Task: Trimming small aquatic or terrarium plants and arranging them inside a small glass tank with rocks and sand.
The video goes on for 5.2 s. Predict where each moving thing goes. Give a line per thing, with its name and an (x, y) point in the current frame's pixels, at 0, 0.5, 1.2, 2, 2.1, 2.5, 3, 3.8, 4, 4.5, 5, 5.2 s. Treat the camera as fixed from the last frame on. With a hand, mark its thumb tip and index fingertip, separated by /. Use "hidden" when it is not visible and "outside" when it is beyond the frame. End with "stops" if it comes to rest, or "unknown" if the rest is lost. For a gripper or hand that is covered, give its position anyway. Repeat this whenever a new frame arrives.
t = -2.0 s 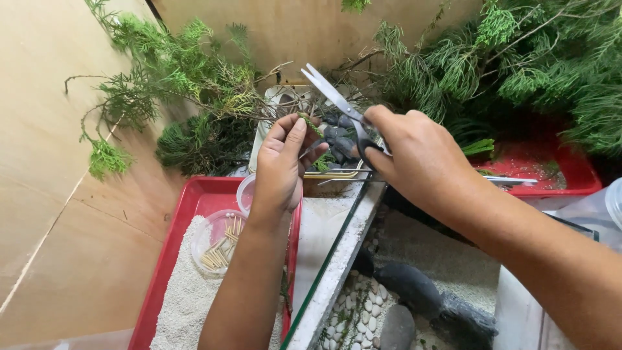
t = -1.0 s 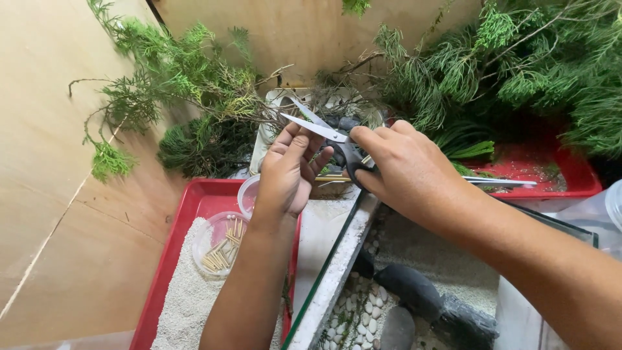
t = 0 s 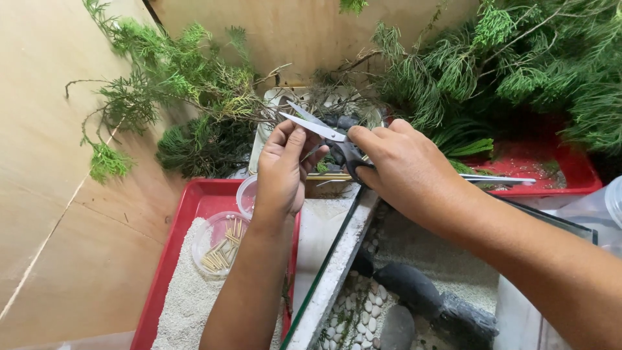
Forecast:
black-handled scissors: (338, 137) (339, 138) (351, 113) (338, 135) (339, 137) (339, 137) (338, 137) (340, 138) (341, 138) (353, 120) (340, 138) (340, 138)
right hand: (362, 170)/(359, 149) (362, 172)/(360, 151) (364, 153)/(369, 131) (359, 170)/(355, 142) (360, 173)/(355, 143) (360, 171)/(354, 141) (360, 171)/(354, 141) (366, 170)/(360, 150) (365, 170)/(362, 151) (368, 157)/(368, 130) (361, 174)/(360, 148) (360, 174)/(360, 148)

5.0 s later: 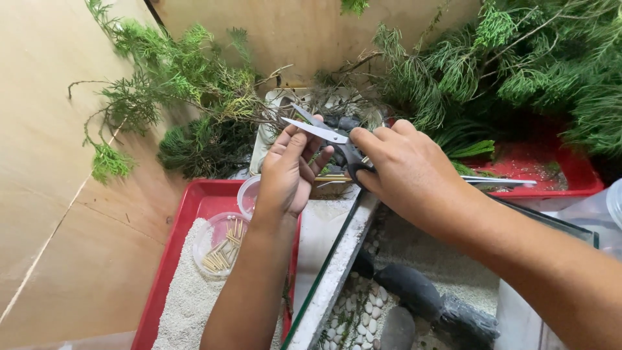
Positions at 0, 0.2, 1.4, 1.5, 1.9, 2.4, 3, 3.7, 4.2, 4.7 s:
black-handled scissors: (341, 139) (341, 139) (340, 140) (340, 140) (341, 139) (353, 118) (340, 138) stops
right hand: (362, 175)/(361, 149) (360, 175)/(361, 149) (363, 172)/(363, 153) (363, 170)/(363, 153) (367, 169)/(366, 152) (368, 156)/(367, 125) (360, 175)/(358, 148) (360, 174)/(357, 148) (362, 171)/(361, 150) (365, 170)/(364, 151)

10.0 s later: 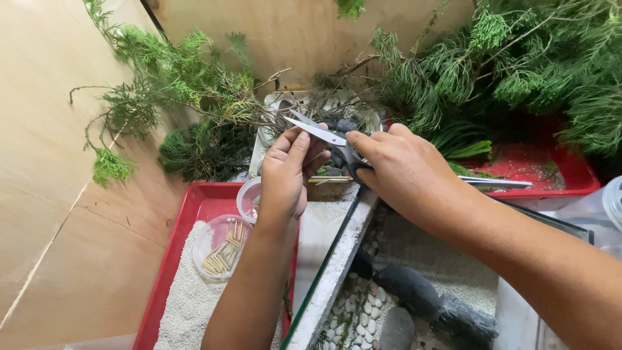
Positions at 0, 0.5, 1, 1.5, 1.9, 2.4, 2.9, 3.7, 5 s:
black-handled scissors: (340, 141) (348, 128) (339, 142) stops

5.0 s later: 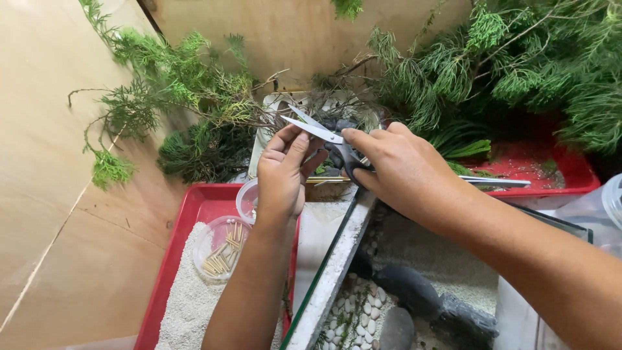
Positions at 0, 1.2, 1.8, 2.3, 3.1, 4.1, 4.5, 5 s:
black-handled scissors: (337, 139) (339, 141) (340, 139) (344, 127) (339, 139) (339, 139) (339, 140) (354, 114)
right hand: (356, 172)/(347, 138) (364, 172)/(352, 147) (366, 167)/(346, 132) (364, 160)/(350, 121) (358, 171)/(344, 135) (366, 169)/(345, 133) (368, 169)/(347, 135) (371, 144)/(360, 112)

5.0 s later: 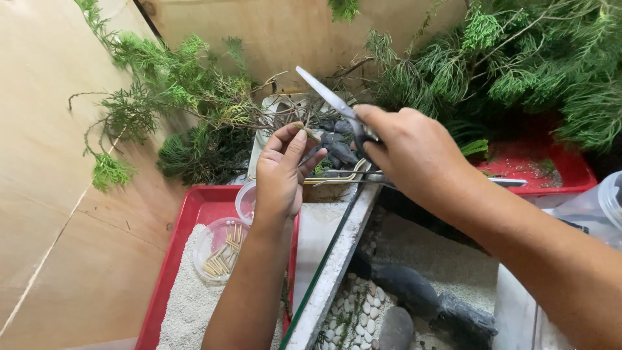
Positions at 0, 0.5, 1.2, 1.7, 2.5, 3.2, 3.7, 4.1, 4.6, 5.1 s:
black-handled scissors: (351, 115) (360, 105) (364, 102) (362, 98) (371, 97) (396, 53) (504, 115) (566, 151) outside hidden
small green plant sprig: (308, 132) (321, 141) (322, 147) (311, 142) (308, 135) (281, 152) (277, 207) (292, 220) (318, 218) (347, 196)
left hand: (302, 136)/(299, 126) (313, 139)/(311, 133) (318, 144)/(319, 142) (307, 140)/(308, 127) (302, 142)/(303, 142) (275, 159)/(280, 156) (265, 208)/(276, 200) (285, 224)/(281, 217) (307, 224)/(308, 220) (338, 203)/(343, 188)
right hand: (368, 145)/(358, 113) (368, 136)/(366, 105) (376, 132)/(372, 108) (378, 128)/(371, 99) (391, 120)/(381, 93) (418, 101)/(422, 64) unknown

